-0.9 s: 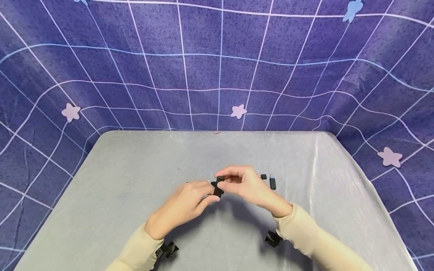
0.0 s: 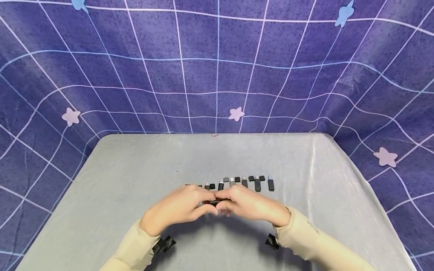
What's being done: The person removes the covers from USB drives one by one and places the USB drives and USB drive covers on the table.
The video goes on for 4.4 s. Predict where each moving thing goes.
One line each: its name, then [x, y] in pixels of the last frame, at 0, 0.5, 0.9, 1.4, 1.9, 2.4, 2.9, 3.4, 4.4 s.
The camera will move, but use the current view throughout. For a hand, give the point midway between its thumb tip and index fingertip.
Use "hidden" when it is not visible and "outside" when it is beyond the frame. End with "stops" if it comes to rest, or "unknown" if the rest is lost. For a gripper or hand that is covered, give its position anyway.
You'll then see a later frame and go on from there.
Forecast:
black USB drive: [215, 202] [219, 200] [219, 202] [220, 205] [230, 200] [255, 185] [227, 175] [202, 178] hidden
black USB drive cover: [206, 202] [206, 200] [208, 203] [206, 206] [188, 199] [173, 193] [174, 188] [170, 187] hidden
left hand: [212, 211] [214, 205] [213, 208] [209, 212] [198, 205] [173, 194] [173, 188] [168, 188] unknown
right hand: [207, 208] [206, 199] [209, 204] [215, 214] [229, 206] [242, 188] [216, 176] [197, 178] unknown

